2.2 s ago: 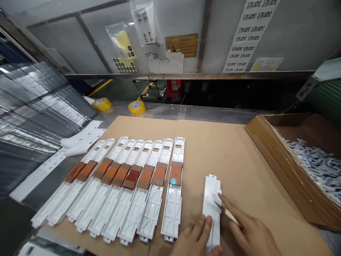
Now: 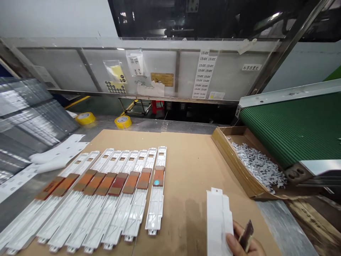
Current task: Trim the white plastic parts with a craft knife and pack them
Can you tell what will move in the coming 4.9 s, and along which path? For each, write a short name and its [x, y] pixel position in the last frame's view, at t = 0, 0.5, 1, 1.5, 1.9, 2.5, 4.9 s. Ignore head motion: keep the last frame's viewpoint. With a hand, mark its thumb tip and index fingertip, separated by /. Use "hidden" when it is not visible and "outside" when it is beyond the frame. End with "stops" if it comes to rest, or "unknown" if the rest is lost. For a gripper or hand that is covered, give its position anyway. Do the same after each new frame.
craft knife: hidden hidden [231, 222] [206, 213] [204, 215] [204, 203] [215, 194]
white plastic strip with square window: [218, 224] [226, 251] [196, 220] [192, 218] [193, 220] [193, 220] hidden
left hand: [217, 241]/[226, 236] [213, 243]/[209, 230] [197, 252]/[194, 213] [200, 255]/[188, 212] outside/[187, 214] [198, 255]/[187, 217] unknown

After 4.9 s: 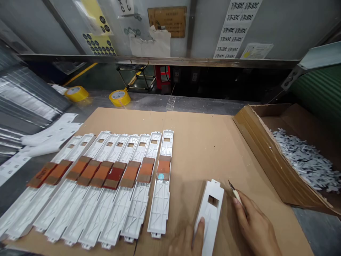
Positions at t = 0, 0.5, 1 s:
white plastic strip with square window: hidden [227, 254] outside
right hand: [236, 200]/[233, 191] [266, 245]/[245, 213] outside

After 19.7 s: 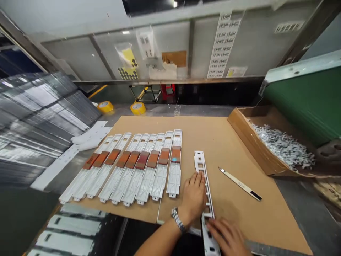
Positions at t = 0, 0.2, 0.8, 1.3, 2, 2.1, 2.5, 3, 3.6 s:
craft knife: [241, 184] [241, 184] [234, 179] [216, 177] [217, 170] [214, 166] [216, 165] [216, 174] [215, 176]
white plastic strip with several cutouts: [206, 199] [207, 200] [203, 186] [203, 181] stops
left hand: [205, 190]/[206, 176] [206, 187]/[206, 173] [214, 204]/[209, 184] [211, 196]/[209, 186] [204, 190]/[209, 187] stops

